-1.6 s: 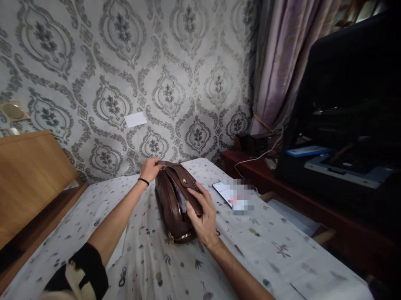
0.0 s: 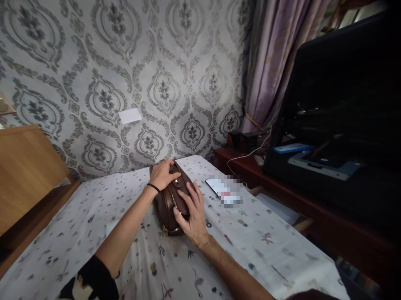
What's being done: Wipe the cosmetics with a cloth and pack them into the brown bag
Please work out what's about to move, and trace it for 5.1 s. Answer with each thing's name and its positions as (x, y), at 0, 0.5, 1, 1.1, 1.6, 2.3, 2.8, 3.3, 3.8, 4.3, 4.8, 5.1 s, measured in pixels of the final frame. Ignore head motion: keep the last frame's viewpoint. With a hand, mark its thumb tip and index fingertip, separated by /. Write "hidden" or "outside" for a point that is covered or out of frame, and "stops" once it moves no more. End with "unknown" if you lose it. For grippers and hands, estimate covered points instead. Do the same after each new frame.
left hand: (179, 174)/(174, 166) (172, 165)/(176, 162) (174, 165)/(176, 160) (172, 166)/(174, 159) (174, 161)/(174, 166) (159, 163)/(156, 167) (160, 165)/(158, 170) (162, 169)/(160, 174) (175, 167)/(173, 164) (175, 160)/(173, 165) (176, 160)/(174, 165) (180, 163)/(177, 168)
right hand: (177, 206)/(178, 191) (176, 207)/(175, 193) (176, 205)/(179, 187) (175, 205)/(180, 186) (174, 205)/(179, 189) (175, 205)/(178, 188) (181, 205)/(173, 193) (181, 205)/(173, 195) (179, 208)/(174, 194) (175, 212)/(171, 197) (177, 206)/(175, 192) (179, 206)/(175, 191)

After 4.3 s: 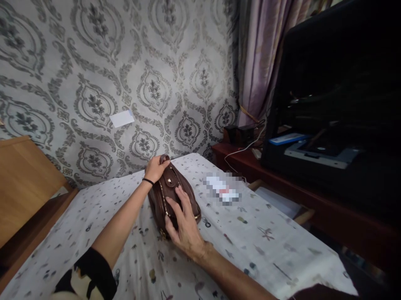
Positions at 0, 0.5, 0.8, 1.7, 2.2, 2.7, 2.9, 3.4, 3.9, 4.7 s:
left hand: (169, 161)/(167, 166) (170, 161)/(169, 166) (173, 164)/(171, 169) (157, 172)/(153, 179) (159, 177)/(154, 184) (161, 181)/(153, 189) (162, 180)/(154, 187) (173, 165)/(171, 167) (173, 164)/(170, 171) (174, 170)/(172, 173)
right hand: (170, 215)/(165, 200) (172, 209)/(169, 194) (174, 208)/(170, 193) (175, 208)/(165, 195) (175, 209)/(165, 195) (175, 209)/(165, 195) (175, 208)/(166, 194) (175, 205)/(178, 194) stops

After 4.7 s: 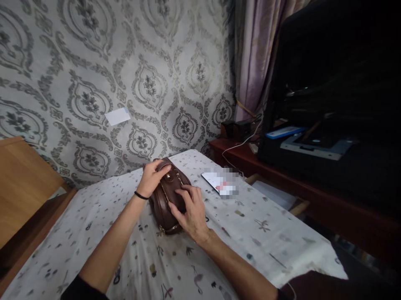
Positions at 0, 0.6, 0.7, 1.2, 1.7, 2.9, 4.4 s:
left hand: (172, 166)/(170, 170) (159, 176)/(152, 184) (159, 177)/(152, 184) (165, 187)/(160, 193) (165, 192)/(162, 188) (173, 195)/(174, 178) (177, 185)/(180, 185)
right hand: (172, 201)/(174, 192) (172, 201)/(173, 191) (172, 201)/(173, 191) (172, 201)/(173, 191) (188, 189)/(186, 182) (189, 186)/(190, 176) (183, 188)/(186, 179)

